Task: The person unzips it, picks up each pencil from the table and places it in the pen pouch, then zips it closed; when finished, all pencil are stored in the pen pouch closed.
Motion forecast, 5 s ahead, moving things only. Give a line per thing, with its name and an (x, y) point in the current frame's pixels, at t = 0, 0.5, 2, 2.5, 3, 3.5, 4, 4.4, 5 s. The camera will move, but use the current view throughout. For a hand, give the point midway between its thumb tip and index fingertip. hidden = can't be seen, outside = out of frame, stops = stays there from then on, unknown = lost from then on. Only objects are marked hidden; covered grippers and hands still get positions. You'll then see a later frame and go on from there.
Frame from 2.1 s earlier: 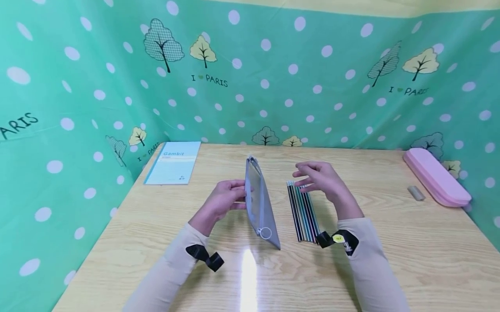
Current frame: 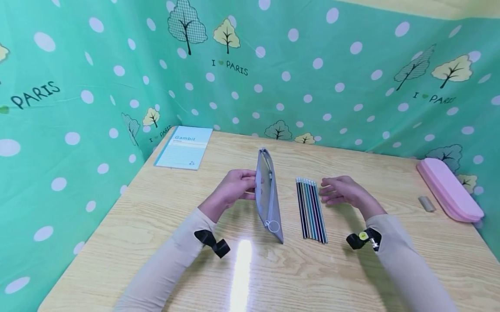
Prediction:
light blue pencil: (321, 211) (321, 211) (327, 213) (327, 205) (331, 196) (334, 192) (329, 192) (325, 193) (315, 191)
right hand: (321, 183) (320, 185) (317, 193) (321, 182) (327, 170) (334, 168) (328, 168) (327, 165) (318, 161)

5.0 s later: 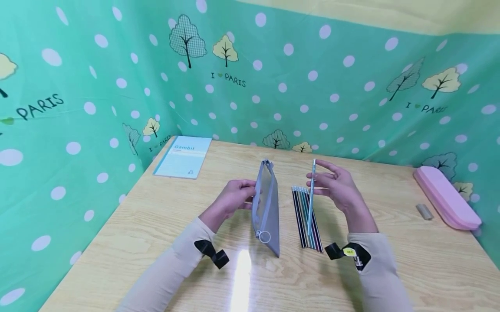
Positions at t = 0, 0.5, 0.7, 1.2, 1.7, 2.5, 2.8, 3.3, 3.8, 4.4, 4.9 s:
light blue pencil: (312, 198) (309, 196) (308, 196) (306, 195) (298, 191) (290, 192) (283, 191) (272, 190) (270, 189) stops
right hand: (314, 168) (313, 165) (311, 165) (310, 163) (300, 159) (293, 160) (286, 159) (276, 157) (275, 158) stops

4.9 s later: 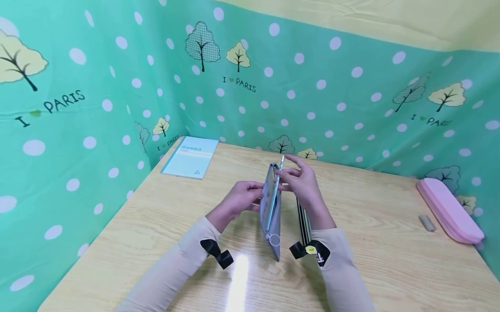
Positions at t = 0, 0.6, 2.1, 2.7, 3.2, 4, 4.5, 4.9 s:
right hand: (280, 163) (278, 166) (284, 177) (293, 187) (306, 196) (317, 201) stops

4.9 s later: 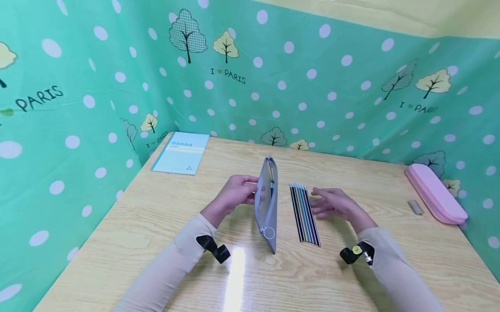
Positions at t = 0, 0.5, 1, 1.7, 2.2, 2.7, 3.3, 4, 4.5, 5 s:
dark striped pencil: (312, 216) (312, 216) (314, 215) (320, 207) (321, 203) (319, 202) (313, 200) (300, 193) (295, 192) (292, 192)
right hand: (311, 193) (307, 198) (308, 201) (314, 191) (317, 185) (320, 180) (315, 175) (302, 169) (297, 167) (293, 167)

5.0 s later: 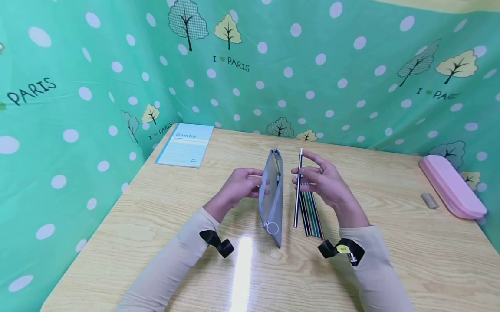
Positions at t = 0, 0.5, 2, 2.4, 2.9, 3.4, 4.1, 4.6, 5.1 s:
dark striped pencil: (298, 188) (291, 188) (275, 181) (274, 183) hidden hidden hidden hidden hidden
right hand: (299, 161) (293, 161) (279, 153) (278, 155) (292, 151) (310, 157) (315, 172) (317, 180) (316, 184)

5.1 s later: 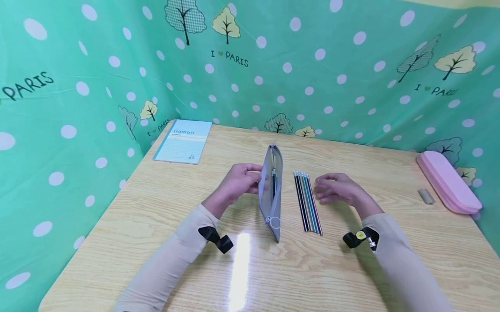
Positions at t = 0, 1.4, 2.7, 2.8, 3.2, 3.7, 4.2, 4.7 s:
pink pencil: (315, 204) (315, 203) (319, 196) (318, 194) (315, 189) (309, 187) (302, 185) (295, 184)
right hand: (315, 181) (310, 187) (315, 176) (314, 174) (311, 168) (307, 166) (300, 162) (294, 160)

